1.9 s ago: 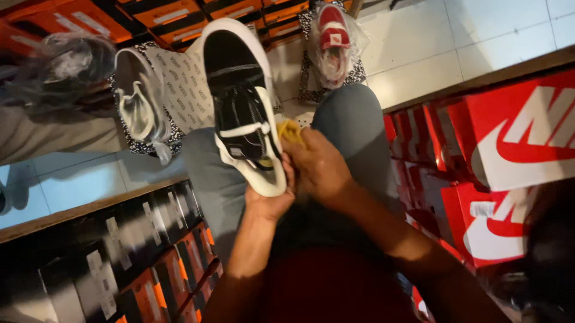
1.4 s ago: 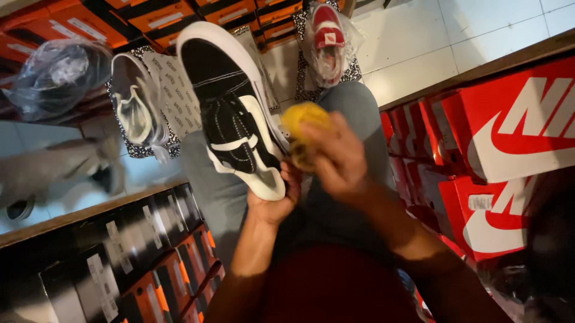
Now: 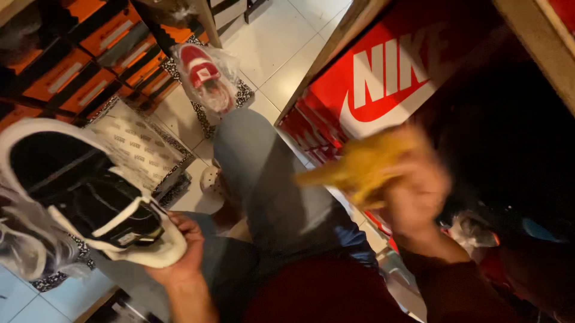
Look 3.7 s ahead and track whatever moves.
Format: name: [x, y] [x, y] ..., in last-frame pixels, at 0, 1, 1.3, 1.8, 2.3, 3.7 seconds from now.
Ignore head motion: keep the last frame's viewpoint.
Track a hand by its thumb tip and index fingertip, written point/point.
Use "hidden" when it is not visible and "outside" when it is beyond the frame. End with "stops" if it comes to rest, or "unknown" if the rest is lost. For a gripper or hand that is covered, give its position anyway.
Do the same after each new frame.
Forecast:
black and white sneaker: [90, 193] [202, 168] [166, 162] [120, 142] [126, 141] [127, 148]
yellow cloth: [368, 166] [362, 82] stops
left hand: [128, 247]/[153, 221] [180, 221]/[206, 200] [160, 215]/[185, 197] [137, 172]/[128, 172] [141, 162]/[140, 164] [150, 172]/[142, 172]
right hand: [391, 180]/[383, 182] [239, 202]/[234, 150] [167, 187]/[187, 137] [116, 153]/[136, 118] [127, 154]/[143, 122] [130, 154]/[133, 128]

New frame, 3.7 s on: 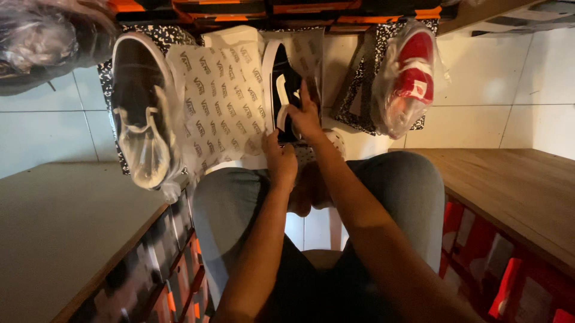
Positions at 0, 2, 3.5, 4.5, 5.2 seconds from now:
black and white sneaker: [282, 92] [295, 93] [305, 167] [305, 167] hidden
black and white sneaker: hidden hidden [276, 132] [343, 115] [302, 107]
left hand: [287, 142]/[275, 127] [300, 119]/[290, 100] [281, 149]/[243, 142] [331, 180]/[337, 157] [318, 126]/[288, 95]

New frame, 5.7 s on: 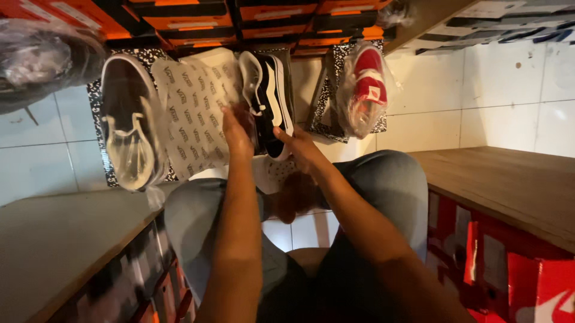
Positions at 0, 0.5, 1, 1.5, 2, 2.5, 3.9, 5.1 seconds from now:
black and white sneaker: hidden [250, 90] [250, 90] [249, 87] [248, 86] [247, 86] [251, 88] [301, 129]
black and white sneaker: [271, 103] [276, 102] [269, 101] [270, 96] [270, 91] [270, 86] [279, 85] [347, 177]
black and white patterned shoebox: [265, 100] [265, 100] [265, 100] [265, 100] [265, 100] [265, 100] [264, 97] [317, 132]
Vans printed tissue paper: [196, 115] [196, 115] [196, 115] [196, 115] [196, 115] [196, 115] [196, 115] [235, 118]
left hand: [220, 100]/[227, 104] [238, 106]/[251, 99] [266, 129]/[264, 109] [264, 109]/[260, 103] [267, 129]/[260, 103] [269, 124]/[260, 105] [272, 131]/[254, 97] [284, 170]/[274, 162]
right hand: [273, 128]/[280, 131] [283, 121]/[301, 124] [280, 124]/[303, 125] [281, 122]/[301, 125] [277, 125]/[302, 109] [281, 124]/[286, 98] [267, 128]/[292, 96] [313, 156]/[353, 136]

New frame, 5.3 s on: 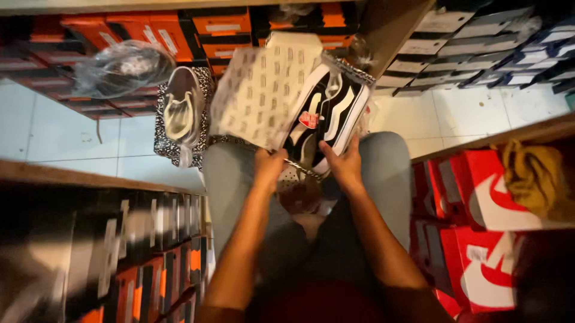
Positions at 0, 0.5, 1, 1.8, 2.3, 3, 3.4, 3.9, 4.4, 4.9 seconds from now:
black and white sneaker: [310, 112] [292, 213] [295, 253] [302, 241] [306, 247] [298, 237] stops
black and white sneaker: [340, 121] [329, 251] [328, 300] [330, 296] [307, 292] stops
black and white patterned shoebox: [323, 118] [317, 231] [314, 271] [309, 260] stops
Vans printed tissue paper: [261, 97] [239, 152] [269, 177] [273, 185] [265, 174] [273, 160] [291, 147] stops
left hand: [287, 152]/[286, 150] [233, 264]/[243, 251] [239, 271]/[229, 237] [325, 287]/[306, 247] [328, 305]/[310, 263] [273, 285]/[269, 253] [237, 217]/[192, 189] [221, 192]/[191, 169] [217, 207]/[193, 186] [241, 194]/[219, 166]
right hand: [319, 142]/[353, 129] outside/[358, 287] [392, 316]/[379, 290] [344, 259]/[335, 244] [374, 201]/[378, 196] [362, 195]/[365, 193] [372, 194]/[374, 188] [354, 194]/[367, 164] stops

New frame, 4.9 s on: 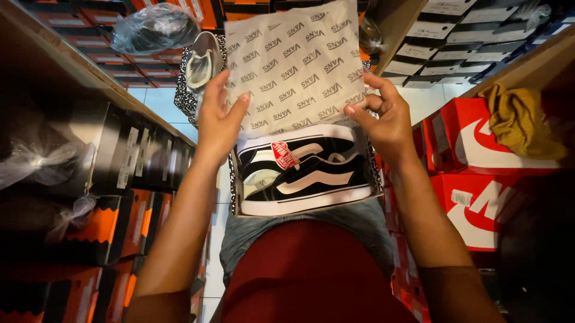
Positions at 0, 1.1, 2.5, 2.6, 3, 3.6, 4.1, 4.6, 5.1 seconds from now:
Vans printed tissue paper: [295, 70] [275, 67] [297, 75] [300, 79] [302, 76] [301, 88] [291, 150] [306, 198] [303, 194]
left hand: [246, 103]/[228, 77] [248, 129]/[238, 113] [232, 82]/[224, 66] [235, 86]/[230, 74] [234, 89]/[239, 94] [246, 94]/[245, 92] [255, 162]/[261, 153] [265, 232]/[273, 224] [262, 252]/[271, 234]
right hand: [348, 114]/[363, 81] [355, 120]/[366, 89] [312, 169]/[316, 163] [293, 167]/[294, 152] [291, 156]/[294, 160] [333, 161]/[333, 155] [378, 156]/[383, 123] [370, 187]/[357, 185] [374, 209]/[363, 199]

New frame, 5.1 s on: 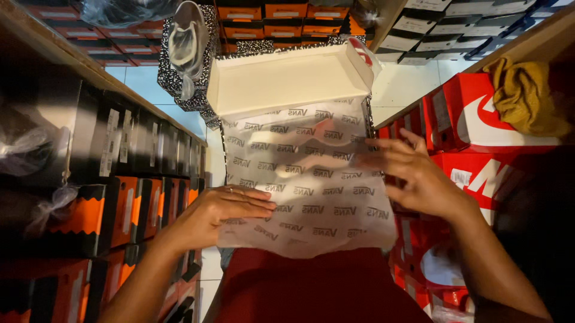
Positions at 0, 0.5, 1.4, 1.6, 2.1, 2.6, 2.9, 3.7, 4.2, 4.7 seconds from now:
Vans printed tissue paper: [303, 179] [300, 162] [301, 172] [292, 187] [299, 184] [299, 141] [301, 138] [296, 152] stops
left hand: [261, 240]/[270, 221] [251, 196]/[253, 187] [141, 200]/[174, 189] [154, 162]/[208, 183] [226, 198]/[224, 196] [215, 160]/[216, 151] [221, 180]/[226, 175] [232, 203]/[225, 201] [229, 204]/[225, 208] [259, 208]/[256, 195]
right hand: [375, 192]/[365, 183] [374, 182]/[377, 185] [442, 166]/[421, 143] [418, 153]/[392, 136] [383, 194]/[380, 126] [395, 125]/[401, 84] [395, 148]/[394, 116] [374, 177]/[373, 147] [376, 177]/[380, 150] [371, 179]/[376, 153]

